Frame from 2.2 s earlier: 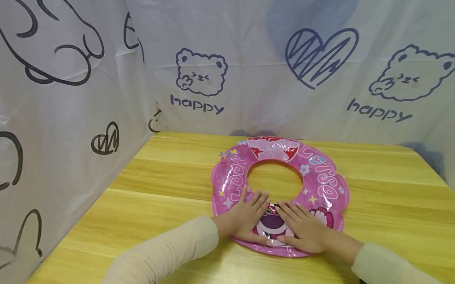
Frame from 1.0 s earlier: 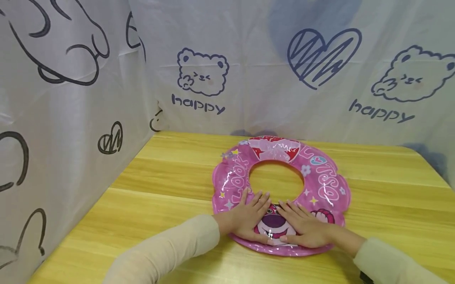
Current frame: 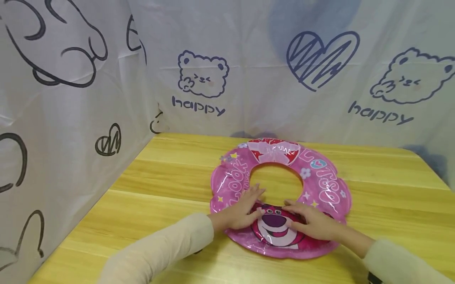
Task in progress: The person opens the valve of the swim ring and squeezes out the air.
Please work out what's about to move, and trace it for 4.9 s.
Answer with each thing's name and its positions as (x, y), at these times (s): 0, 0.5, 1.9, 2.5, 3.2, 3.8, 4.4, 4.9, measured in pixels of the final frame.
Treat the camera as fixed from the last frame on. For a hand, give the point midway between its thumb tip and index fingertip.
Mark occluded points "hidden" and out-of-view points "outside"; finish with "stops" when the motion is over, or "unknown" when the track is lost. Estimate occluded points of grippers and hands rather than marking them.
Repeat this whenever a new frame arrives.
pink inflatable swim ring: (280, 197) (279, 197) (278, 190) (278, 188) (277, 186) (278, 189) (274, 187) (275, 192)
left hand: (261, 196) (242, 176) (245, 181) unknown
right hand: (279, 210) (306, 176) (302, 179) (302, 181) (301, 182) (304, 178) (293, 182) (271, 203)

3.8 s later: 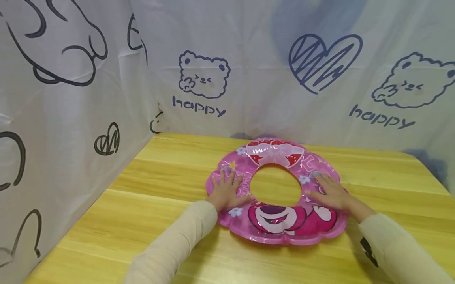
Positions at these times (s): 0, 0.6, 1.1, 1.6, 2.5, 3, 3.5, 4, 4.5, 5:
right hand: (304, 181) (293, 185) (271, 206) (280, 216) (297, 209) (308, 199) (292, 203) (289, 208) stops

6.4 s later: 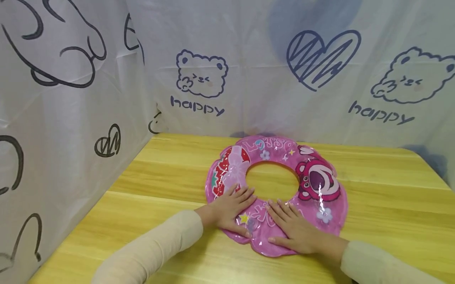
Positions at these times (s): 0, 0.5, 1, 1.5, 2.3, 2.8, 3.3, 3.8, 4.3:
left hand: (250, 211) (252, 212) (256, 220) (235, 176) (236, 185) (236, 193) (241, 199) (261, 203) (269, 213)
right hand: (264, 218) (267, 219) (291, 212) (281, 220) (277, 221) stops

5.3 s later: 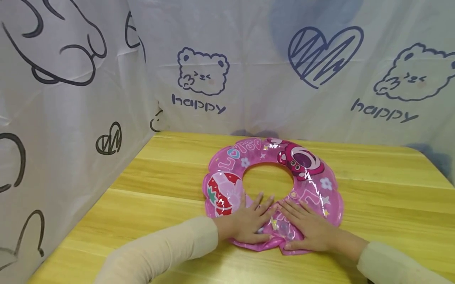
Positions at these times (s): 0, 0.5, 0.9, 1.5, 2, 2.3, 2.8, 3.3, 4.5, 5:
left hand: (271, 217) (266, 215) (243, 184) (232, 185) (232, 186) unknown
right hand: (276, 221) (285, 221) (305, 195) (302, 186) (300, 187) (300, 187) (300, 187) (297, 198) (295, 202) (292, 213)

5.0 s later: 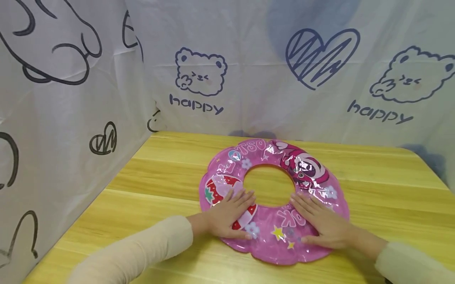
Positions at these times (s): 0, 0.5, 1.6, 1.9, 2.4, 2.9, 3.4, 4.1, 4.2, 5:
pink inflatable swim ring: (273, 200) (274, 200) (274, 202) (274, 202) (284, 200) (286, 200) (287, 200) (287, 201) (286, 201) (283, 198)
left hand: (247, 210) (253, 217) (267, 225) (267, 223) (251, 201) (260, 213) (260, 216) (251, 197) stops
right hand: (290, 215) (283, 220) (282, 226) (286, 223) (316, 205) (271, 210) (265, 216) stops

